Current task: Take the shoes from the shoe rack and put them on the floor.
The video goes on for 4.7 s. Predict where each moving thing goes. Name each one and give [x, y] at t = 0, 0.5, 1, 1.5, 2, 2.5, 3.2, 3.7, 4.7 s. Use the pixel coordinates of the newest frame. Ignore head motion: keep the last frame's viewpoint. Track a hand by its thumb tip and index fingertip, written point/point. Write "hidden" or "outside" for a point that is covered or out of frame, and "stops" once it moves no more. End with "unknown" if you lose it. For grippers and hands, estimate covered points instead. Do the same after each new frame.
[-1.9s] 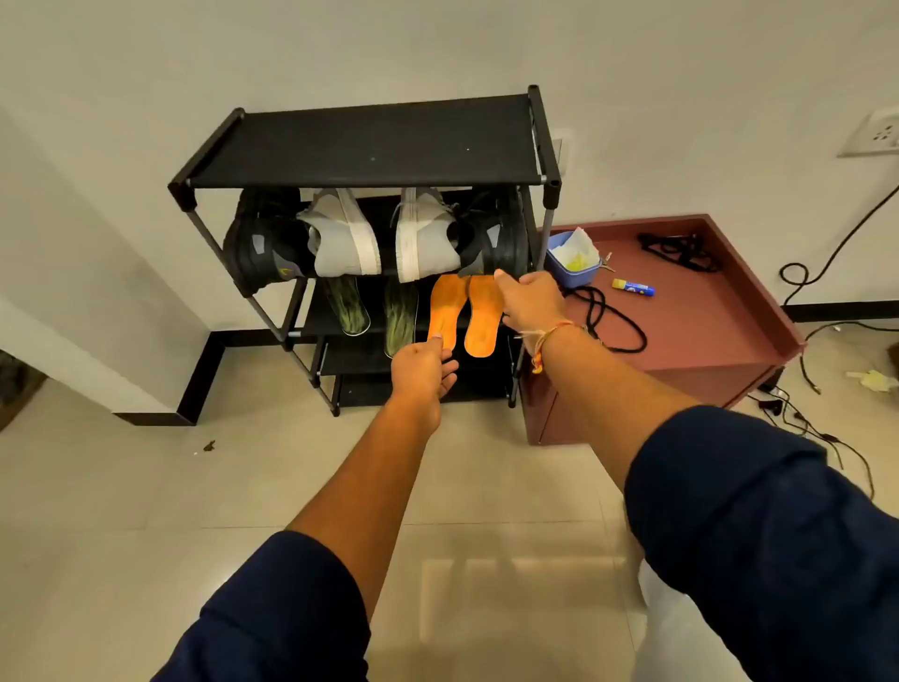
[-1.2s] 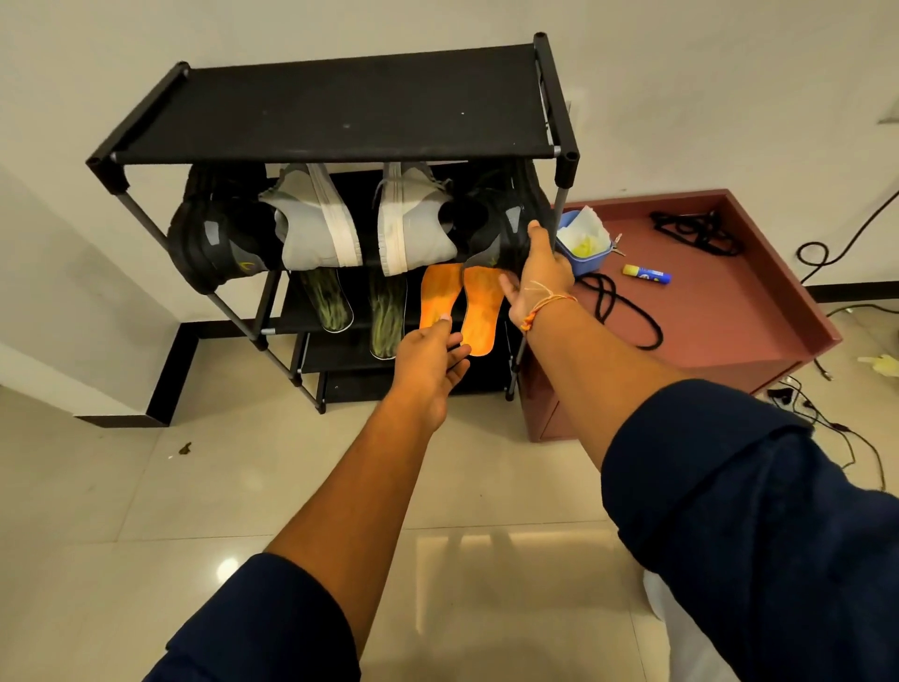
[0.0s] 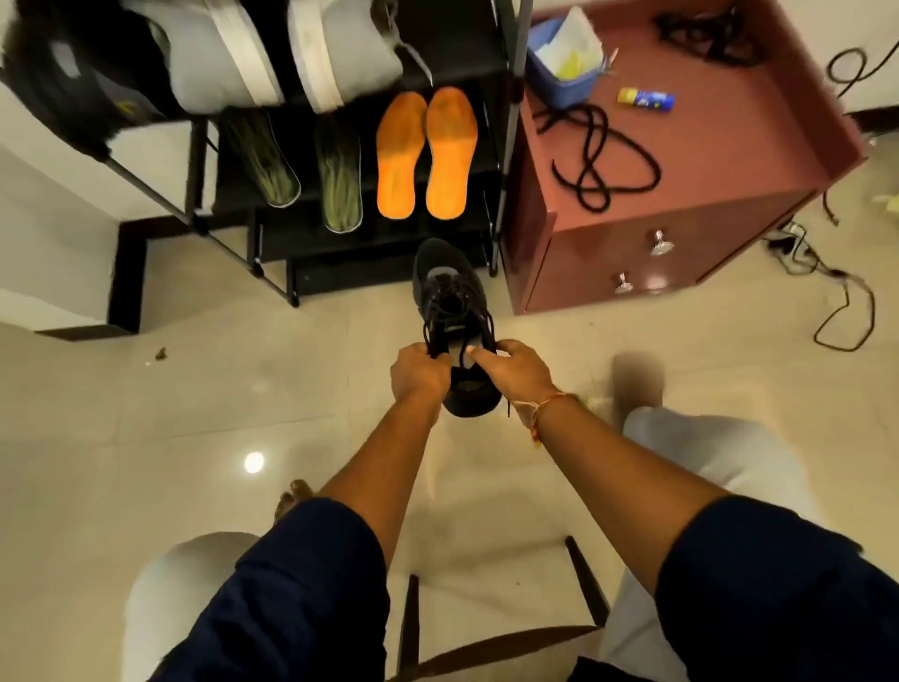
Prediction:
black sneaker: [454, 321] [464, 344] [461, 362] [405, 357] stops
black sneaker: [84, 77] [84, 77] [84, 77] [84, 77] [63, 44] [65, 58] [246, 317] [411, 378] [411, 383]
left hand: [443, 360]/[443, 358] [462, 383]/[459, 381] [457, 412]/[449, 408] [287, 278]/[286, 288] [63, 71]/[74, 123] [59, 79]/[49, 110] [246, 373]/[277, 367] [409, 411]/[405, 417] [401, 410]/[391, 417]
right hand: [468, 348]/[479, 352] [478, 372]/[488, 373] [473, 391]/[484, 390] [320, 264]/[319, 277] [140, 77]/[173, 99] [142, 92]/[151, 100] [300, 339]/[291, 320] [426, 404]/[430, 388] [421, 400]/[434, 387]

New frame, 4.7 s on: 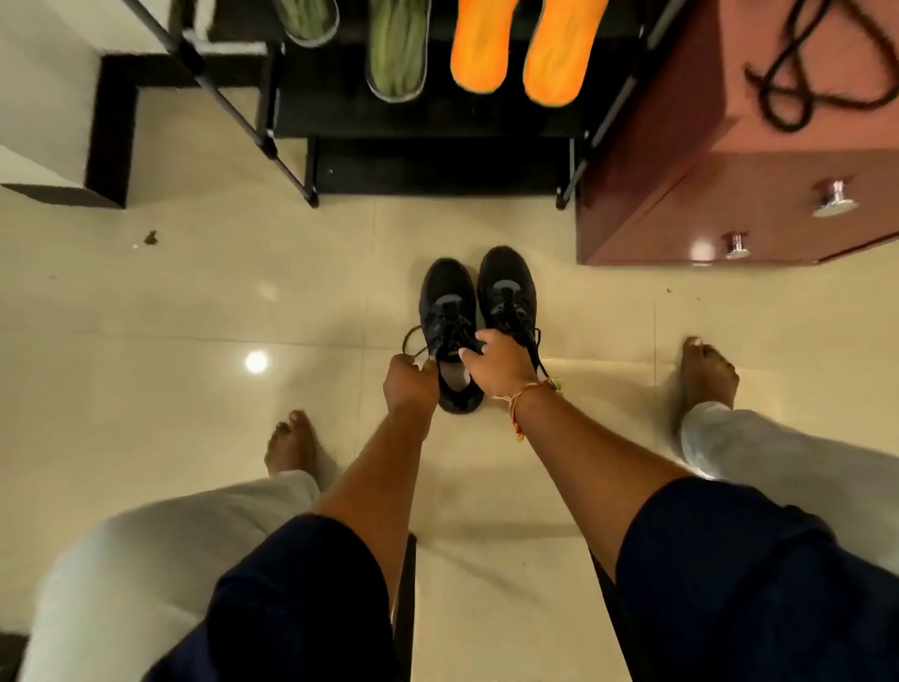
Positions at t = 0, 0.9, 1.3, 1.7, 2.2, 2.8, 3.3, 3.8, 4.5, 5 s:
grey and white sneaker: outside outside outside outside outside outside [283, 227] [311, 313] [326, 311] [326, 311]
grey and white sneaker: outside outside outside outside outside outside [377, 322] [383, 317] stops
left hand: [430, 357]/[415, 361] outside outside outside outside [266, 205]/[244, 203] unknown
right hand: [457, 349]/[474, 333] outside outside outside outside [456, 159]/[470, 137] [385, 376]/[398, 357] [392, 358]/[390, 348] [395, 307]/[398, 314] [564, 59]/[553, 97]

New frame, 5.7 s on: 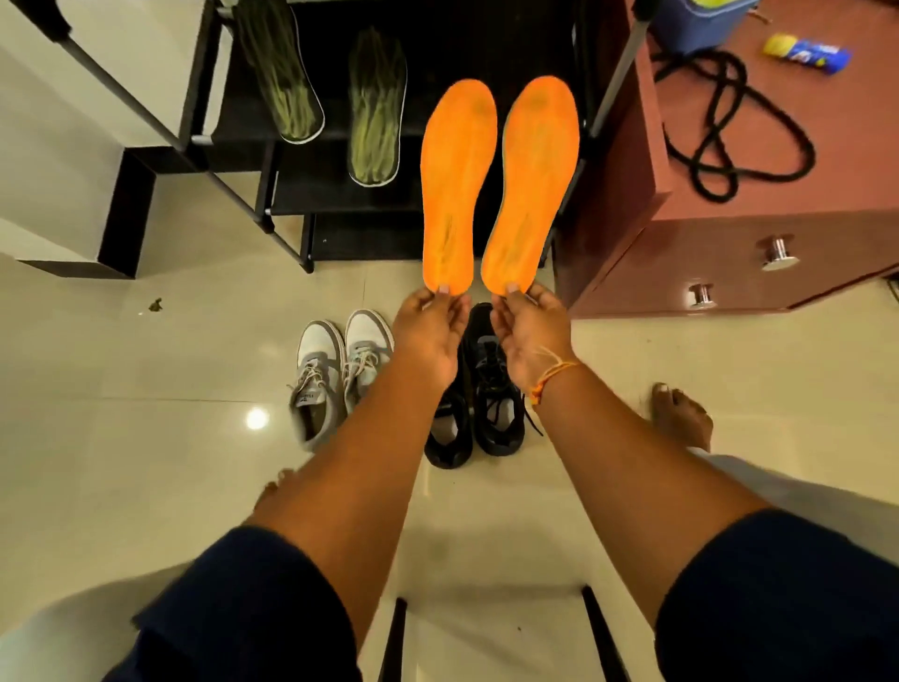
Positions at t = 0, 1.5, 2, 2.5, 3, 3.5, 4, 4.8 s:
orange insole: [455, 183] hidden [474, 486] stops
orange insole: [532, 183] hidden [521, 475] stops
green patterned insole: [281, 70] [281, 70] [281, 70] [281, 70] [281, 70] [270, 74] [281, 101] [321, 425]
green patterned insole: [377, 107] [377, 107] [377, 107] [377, 107] [377, 107] [374, 114] [383, 157] [391, 349]

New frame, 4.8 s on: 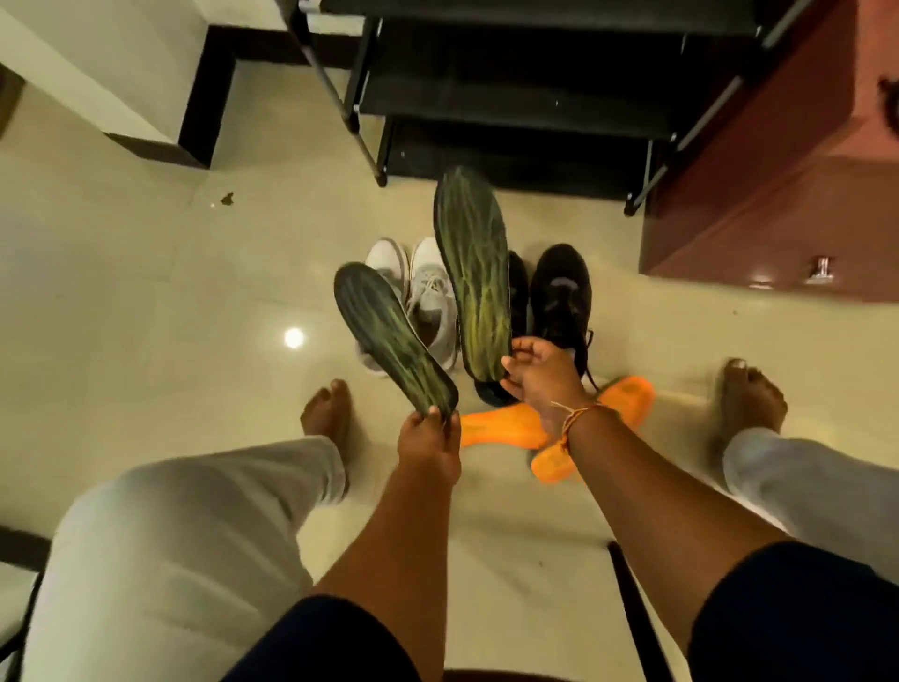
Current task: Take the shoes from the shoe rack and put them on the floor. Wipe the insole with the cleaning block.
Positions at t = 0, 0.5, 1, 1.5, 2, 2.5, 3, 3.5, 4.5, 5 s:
green patterned insole: [395, 337] [399, 432] [400, 421] [392, 463] stops
green patterned insole: [475, 273] [463, 432] [460, 414] [490, 439] stops
yellow cleaning block: outside outside outside outside outside outside outside outside [816, 365] [703, 515]
left hand: [439, 413]/[438, 408] [436, 492]/[434, 494] [445, 463]/[435, 461] [533, 368]/[507, 351] outside outside outside outside [774, 343]/[781, 346] [682, 524]/[661, 513]
right hand: [505, 360]/[505, 347] [520, 463]/[514, 456] [515, 439]/[528, 421] [573, 353]/[588, 349] outside outside outside outside [848, 390]/[852, 333] [721, 503]/[688, 475]

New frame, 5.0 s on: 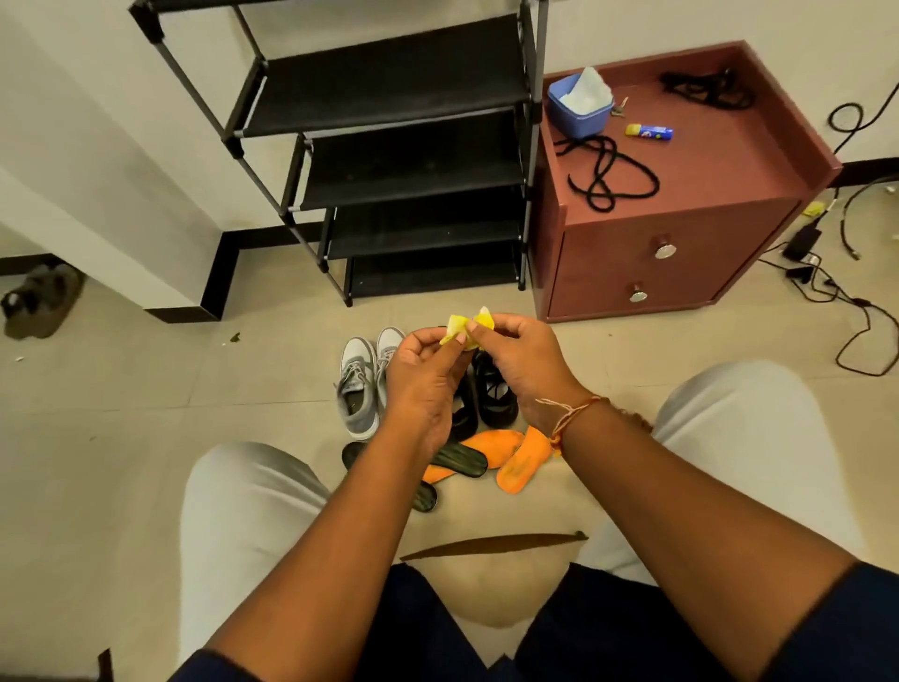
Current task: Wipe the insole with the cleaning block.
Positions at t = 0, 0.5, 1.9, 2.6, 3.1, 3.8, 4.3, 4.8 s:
left hand: [463, 335]/[454, 332] [435, 339]/[437, 335] [478, 337]/[463, 318] [440, 329]/[447, 331] [472, 339]/[467, 316] [460, 337]/[457, 325] [445, 326]/[448, 323] [451, 329]/[454, 325]
right hand: [471, 320]/[467, 322] [466, 329]/[460, 319] [478, 325]/[486, 333] [460, 317]/[459, 318] [479, 326]/[466, 321] [471, 326]/[462, 323] [469, 322]/[471, 313] [474, 317]/[467, 312]

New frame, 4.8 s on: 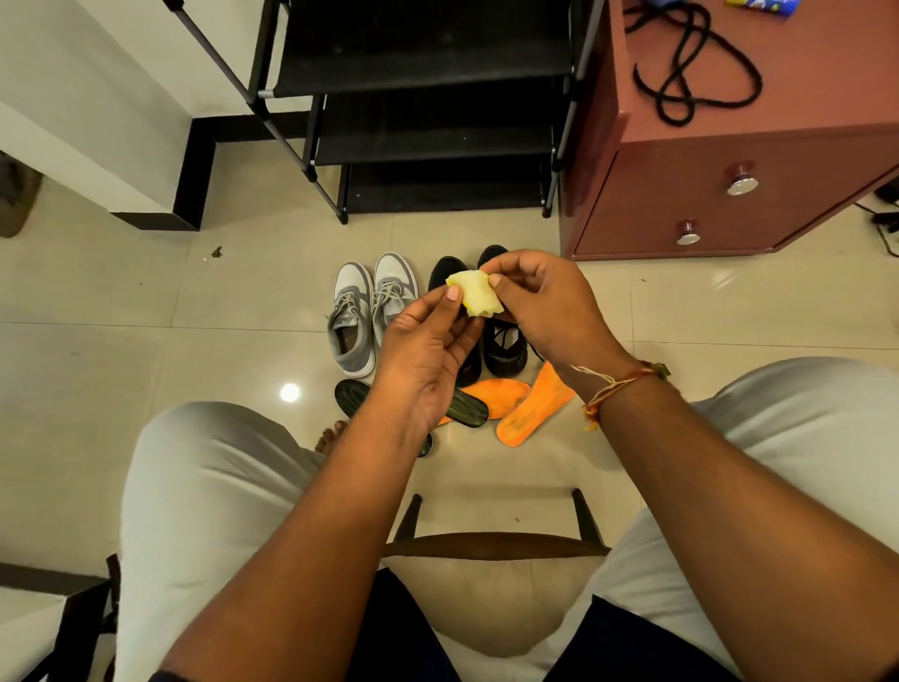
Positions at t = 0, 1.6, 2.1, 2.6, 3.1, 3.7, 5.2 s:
green patterned insole: [458, 405] [458, 405] [458, 405] [441, 388] [421, 367] [455, 252] [325, 310]
yellow cleaning block: [475, 293] [505, 291] [511, 323] [516, 325] [498, 283] [472, 344] [436, 401]
right hand: [490, 277]/[482, 268] [511, 284]/[507, 279] [513, 313]/[517, 317] [520, 318]/[523, 317] [503, 278]/[500, 275] [493, 330]/[480, 318] [467, 407]/[456, 399]

